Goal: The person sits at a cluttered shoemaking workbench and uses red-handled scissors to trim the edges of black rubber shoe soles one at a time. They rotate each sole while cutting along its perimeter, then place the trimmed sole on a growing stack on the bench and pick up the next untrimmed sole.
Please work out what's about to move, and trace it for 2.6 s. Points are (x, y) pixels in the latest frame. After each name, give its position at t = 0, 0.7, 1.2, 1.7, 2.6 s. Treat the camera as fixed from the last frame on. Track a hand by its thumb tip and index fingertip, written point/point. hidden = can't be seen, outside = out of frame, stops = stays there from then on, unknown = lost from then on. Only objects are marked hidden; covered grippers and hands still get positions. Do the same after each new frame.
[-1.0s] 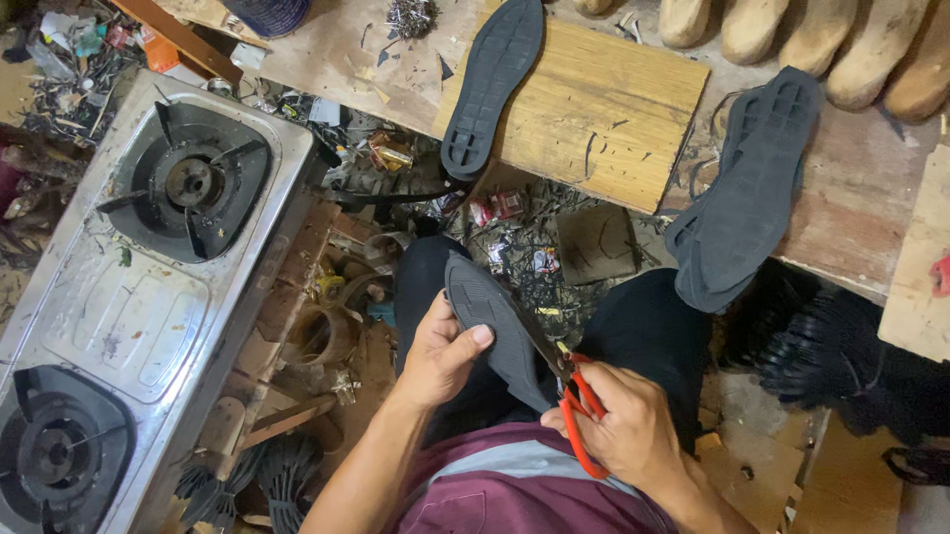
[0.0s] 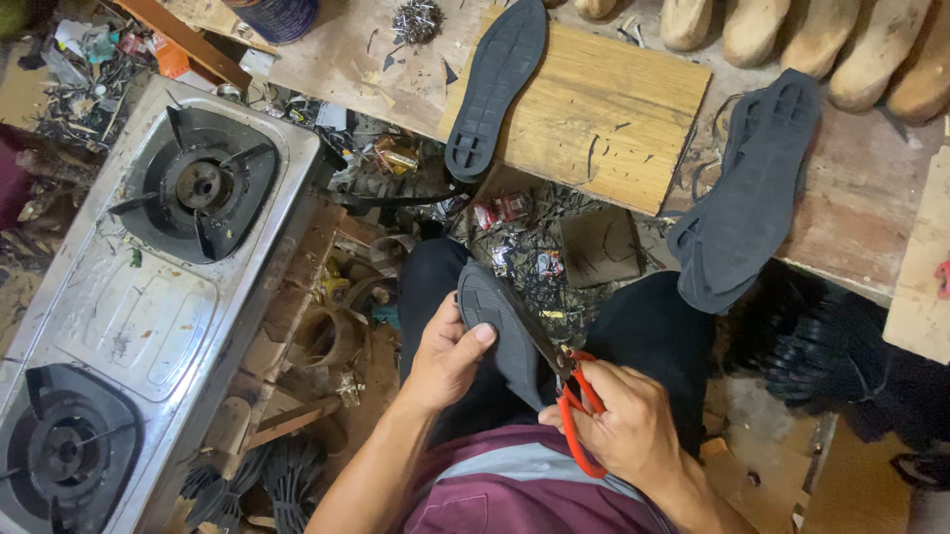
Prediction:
black rubber shoe sole: (503, 332) (506, 337) (498, 335) (507, 350) (492, 363)
red-handled scissors: (566, 374) (563, 367) (576, 360) (567, 368) (599, 400)
left hand: (486, 330)/(490, 298) (491, 340)/(499, 303) (477, 334)/(489, 301) (490, 344)/(503, 317) (477, 360)/(492, 338)
right hand: (539, 416)/(576, 386) (540, 406)/(568, 365) (554, 407)/(580, 366) (541, 416)/(572, 365) (589, 456)/(621, 414)

